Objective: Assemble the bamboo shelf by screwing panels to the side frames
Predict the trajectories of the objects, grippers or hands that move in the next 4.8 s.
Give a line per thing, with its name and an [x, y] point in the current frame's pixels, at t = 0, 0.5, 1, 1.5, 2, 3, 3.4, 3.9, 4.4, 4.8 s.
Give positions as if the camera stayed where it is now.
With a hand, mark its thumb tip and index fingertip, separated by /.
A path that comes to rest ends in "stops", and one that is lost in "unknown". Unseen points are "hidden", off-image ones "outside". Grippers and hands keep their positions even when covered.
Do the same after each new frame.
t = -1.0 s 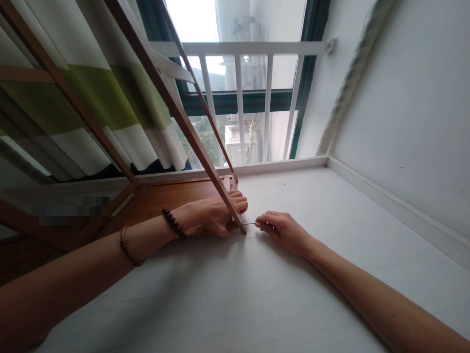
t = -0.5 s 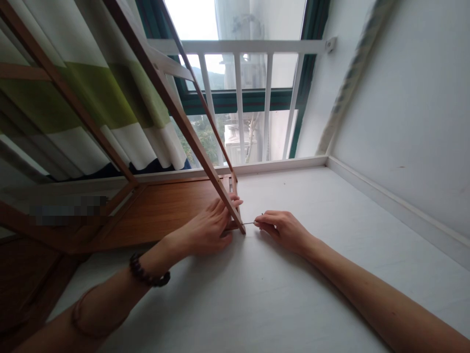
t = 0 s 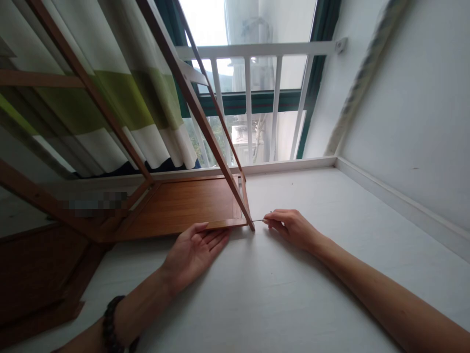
left hand: [210, 225]/[218, 220] [212, 217]/[220, 211] [214, 217]/[222, 210] [219, 219]/[222, 213] [220, 219]/[223, 211] [242, 226]/[267, 214] [243, 223]/[257, 220] [242, 223]/[254, 221] stops

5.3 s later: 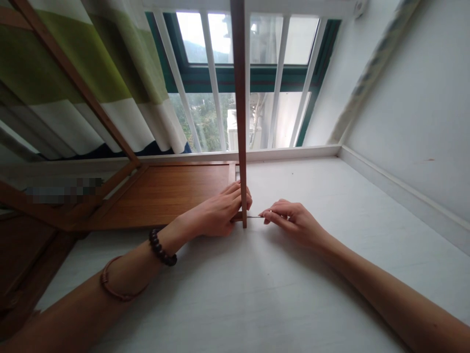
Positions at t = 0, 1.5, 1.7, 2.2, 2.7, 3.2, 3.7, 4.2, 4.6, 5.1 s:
metal hex key: [257, 217] [257, 218] [257, 216] [289, 277] [275, 282] [267, 234] [258, 245] [257, 250] [277, 267] [262, 214]
right hand: [266, 215]/[264, 225] [271, 229]/[261, 221] [271, 226]/[259, 218] [268, 241]/[260, 233] [279, 261]/[275, 260] [274, 236]/[265, 231] [261, 239]/[261, 243] [266, 246]/[256, 253] [263, 248]/[262, 254] [267, 217]/[264, 213]

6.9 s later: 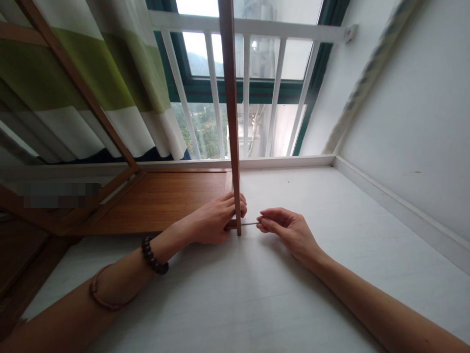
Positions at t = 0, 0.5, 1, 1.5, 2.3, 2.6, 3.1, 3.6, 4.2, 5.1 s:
right hand: [264, 221]/[261, 214] [265, 219]/[261, 216] [265, 228]/[253, 217] [264, 225]/[252, 215] [264, 226]/[251, 224] [258, 225]/[253, 226] [265, 236]/[248, 227] [260, 224]/[250, 222] [258, 217]/[258, 226] [263, 229]/[256, 228]

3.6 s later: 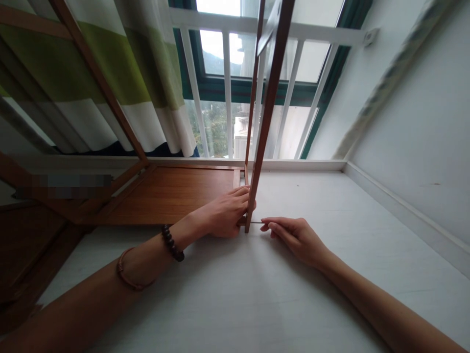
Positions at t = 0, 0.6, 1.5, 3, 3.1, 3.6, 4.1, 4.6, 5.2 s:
right hand: [271, 226]/[260, 223] [270, 219]/[268, 228] [274, 231]/[266, 230] [270, 220]/[265, 223] [271, 230]/[266, 222] [273, 228]/[264, 226] [271, 229]/[267, 229] [274, 236]/[262, 230] [269, 232]/[264, 222]

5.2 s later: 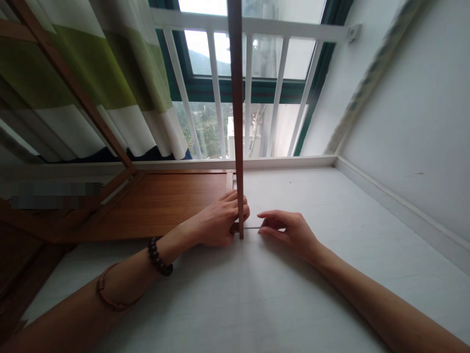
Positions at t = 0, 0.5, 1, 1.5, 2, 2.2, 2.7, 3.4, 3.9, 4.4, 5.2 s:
right hand: [261, 231]/[257, 221] [263, 231]/[254, 227] [260, 236]/[251, 228] [261, 220]/[254, 234] [264, 235]/[255, 229] [265, 233]/[253, 227] [262, 229]/[255, 223] [266, 237]/[254, 226] [264, 234]/[259, 231] [263, 229]/[262, 222] [261, 227]/[266, 245]

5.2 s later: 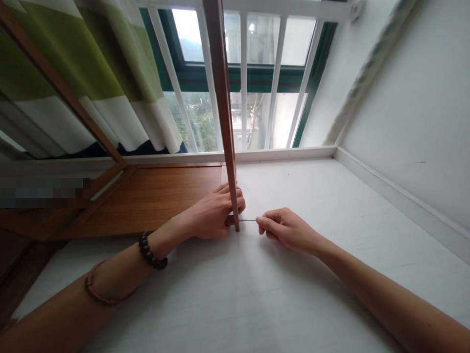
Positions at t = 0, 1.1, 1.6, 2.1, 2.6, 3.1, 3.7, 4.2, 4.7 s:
bamboo shelf frame with panel: [163, 199] [163, 199] [158, 199] [154, 200] [168, 197] [166, 194] [180, 193] stops
metal hex key: [250, 220] [257, 219] [270, 204] [260, 204] [249, 204] [234, 238] [188, 251] [154, 261] [153, 265]
loose bamboo shelf panels: [16, 273] [16, 273] [16, 273] [16, 273] [16, 273] [16, 273] [16, 273] outside outside
left hand: [230, 219]/[236, 219] [229, 221]/[238, 220] [200, 233]/[214, 200] [184, 231]/[197, 206] [177, 224]/[192, 204] [153, 246]/[174, 230] [97, 222]/[101, 203] [82, 211]/[94, 197] [76, 223]/[77, 207]
right hand: [257, 220]/[262, 238] [262, 205]/[265, 222] [276, 196]/[276, 208] [264, 198]/[267, 212] [266, 190]/[250, 198] [237, 221]/[241, 227] [144, 237]/[149, 235] [151, 235]/[156, 232] [152, 238]/[160, 238]

